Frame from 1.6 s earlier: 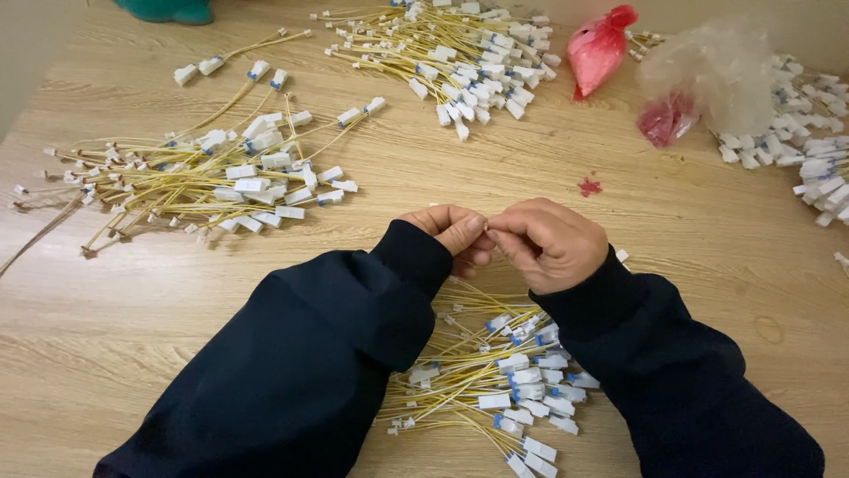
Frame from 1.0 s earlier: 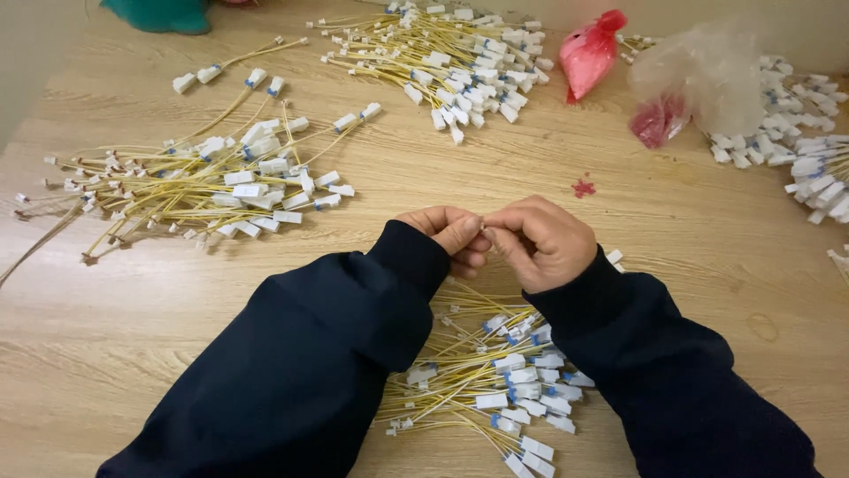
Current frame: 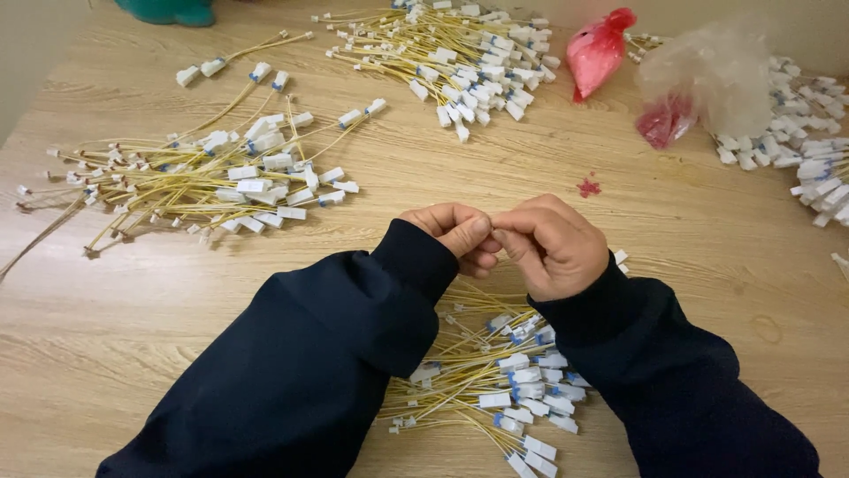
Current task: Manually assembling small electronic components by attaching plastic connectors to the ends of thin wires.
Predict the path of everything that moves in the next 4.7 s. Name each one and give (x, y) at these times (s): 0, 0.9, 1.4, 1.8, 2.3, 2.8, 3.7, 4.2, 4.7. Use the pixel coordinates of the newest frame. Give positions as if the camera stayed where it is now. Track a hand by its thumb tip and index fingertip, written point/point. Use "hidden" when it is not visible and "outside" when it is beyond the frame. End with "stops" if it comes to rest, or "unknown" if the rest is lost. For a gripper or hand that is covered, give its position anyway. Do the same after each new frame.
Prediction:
yellow wire with white connectors: (517, 239) (525, 236) (530, 233) (535, 235) (507, 229) stops
left hand: (489, 222)/(490, 230) (486, 222)/(487, 229) (477, 216)/(485, 224) (481, 220)/(487, 225) (471, 217)/(466, 222) (452, 212)/(448, 187) (480, 237)/(486, 232) (488, 238)/(487, 241) (480, 282)/(484, 268)
right hand: (496, 227)/(491, 223) (496, 229)/(494, 220) (504, 223)/(495, 211) (497, 226)/(494, 216) (499, 230)/(496, 227) (516, 302)/(522, 294) (528, 297)/(534, 294) (537, 263)/(531, 263) (577, 263)/(556, 261)

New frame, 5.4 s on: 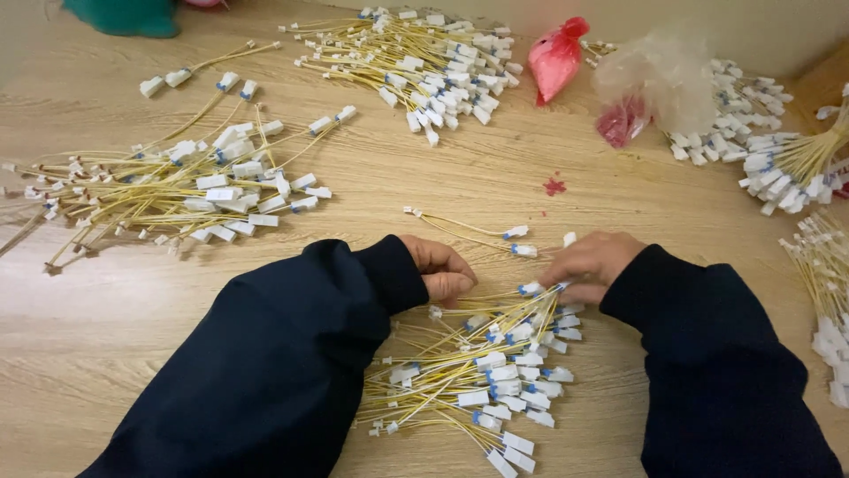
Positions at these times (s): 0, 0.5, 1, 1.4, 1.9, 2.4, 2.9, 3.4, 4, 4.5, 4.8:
yellow wire with white connectors: (468, 227) (468, 227) (468, 227) (468, 227) (468, 227) (464, 201) (456, 200) stops
yellow wire with white connectors: (511, 304) (526, 269) (479, 210) (485, 210) (480, 241) (475, 231) (472, 237) (476, 247) (478, 250) (471, 278) (472, 278)
left hand: (468, 287)/(469, 281) (447, 267)/(463, 245) (435, 217)/(429, 191) (428, 209)/(431, 200) (422, 207)/(429, 200) (425, 214)/(428, 202) (433, 223)/(436, 216) (433, 236)/(438, 227) (439, 238)/(444, 233) (446, 237)/(452, 229) (448, 231)/(452, 225)
right hand: (553, 301)/(541, 290) (584, 249)/(564, 242) (530, 212)/(523, 213) (535, 213)/(527, 214) (511, 232)/(504, 221) (523, 216)/(517, 207) (485, 243)/(478, 237) (570, 171)/(572, 162) (539, 214)/(542, 207) (462, 221)/(468, 221) (460, 229)/(462, 223)

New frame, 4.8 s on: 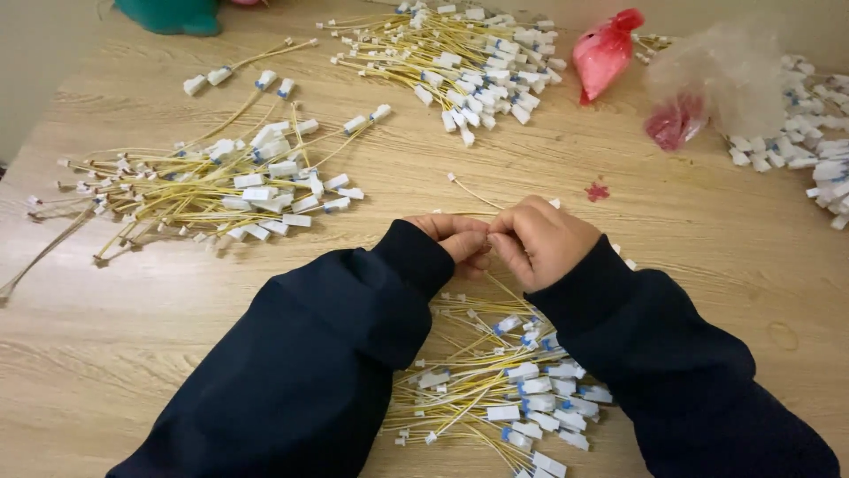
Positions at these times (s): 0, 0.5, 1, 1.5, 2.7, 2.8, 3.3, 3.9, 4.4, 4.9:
right hand: (496, 238)/(498, 231) (496, 246)/(500, 241) (493, 238)/(495, 235) (487, 237)/(486, 236) (494, 237)/(489, 226) (492, 238)/(490, 227) (495, 240)/(484, 239) (496, 239)/(480, 237) (489, 238)/(478, 227) (488, 240)/(484, 219)

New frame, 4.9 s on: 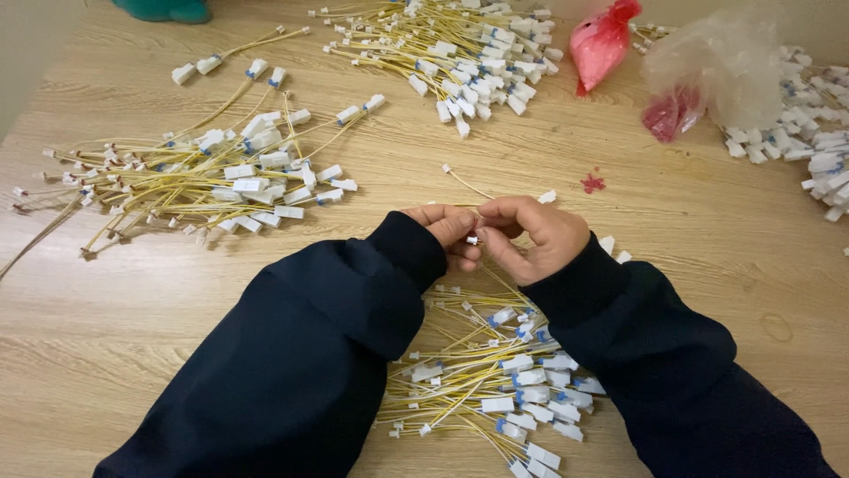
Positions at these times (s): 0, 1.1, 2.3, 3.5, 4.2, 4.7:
yellow wire with white connectors: (503, 283) (521, 243) (507, 245) stops
right hand: (484, 231)/(479, 210) (494, 229)/(484, 216) (478, 232)/(494, 252) (495, 234)/(495, 242) (487, 241)/(509, 251) (480, 232)/(500, 253)

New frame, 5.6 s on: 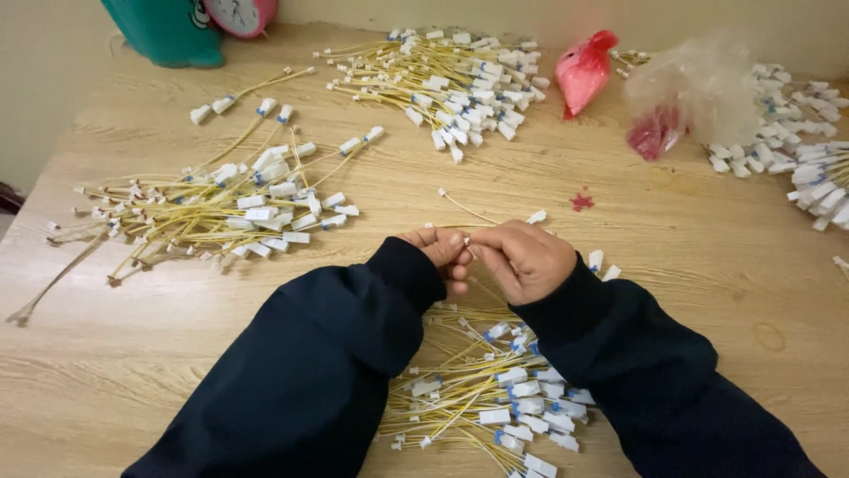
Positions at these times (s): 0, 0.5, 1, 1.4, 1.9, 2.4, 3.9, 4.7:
yellow wire with white connectors: (504, 255) (510, 260) (509, 251) (485, 227) (500, 243) stops
yellow wire with white connectors: hidden hidden hidden (502, 303) (495, 282) (511, 299) (504, 264) (495, 244)
left hand: (465, 237)/(466, 246) (468, 240)/(470, 247) (468, 243)/(471, 246) (457, 224)/(455, 227) (462, 241)/(458, 229) (488, 281)/(489, 267) (462, 233)/(466, 224) (446, 222)/(451, 210)
right hand: (476, 245)/(463, 236) (481, 253)/(480, 241) (480, 246)/(476, 239) (492, 237)/(490, 229) (497, 288)/(505, 286) (552, 285)/(542, 279) (557, 299)/(559, 271) (561, 272)/(564, 249)

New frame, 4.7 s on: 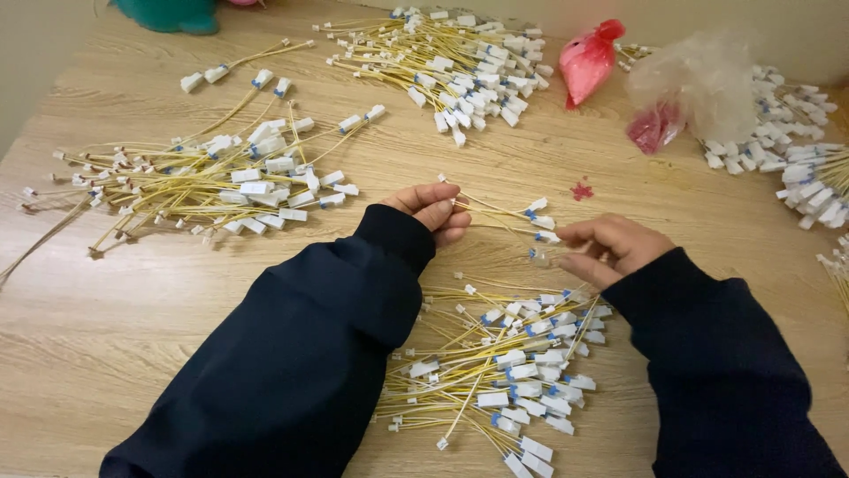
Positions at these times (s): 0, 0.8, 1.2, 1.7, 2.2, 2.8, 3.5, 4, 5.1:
left hand: (448, 205)/(453, 193) (448, 219)/(452, 207) (448, 215)/(449, 205) (447, 213)/(446, 205) (452, 217)/(451, 209) (472, 221)/(473, 219) (464, 217)/(466, 222) (465, 218)/(466, 219) (457, 201)/(462, 211)
right hand: (563, 259)/(567, 235) (610, 212)/(612, 201) (597, 171)/(600, 165) (583, 173)/(588, 168) (595, 164)/(596, 163) (477, 225)/(479, 220) (470, 219)/(474, 213) (473, 221)/(471, 215) (477, 214)/(475, 209)

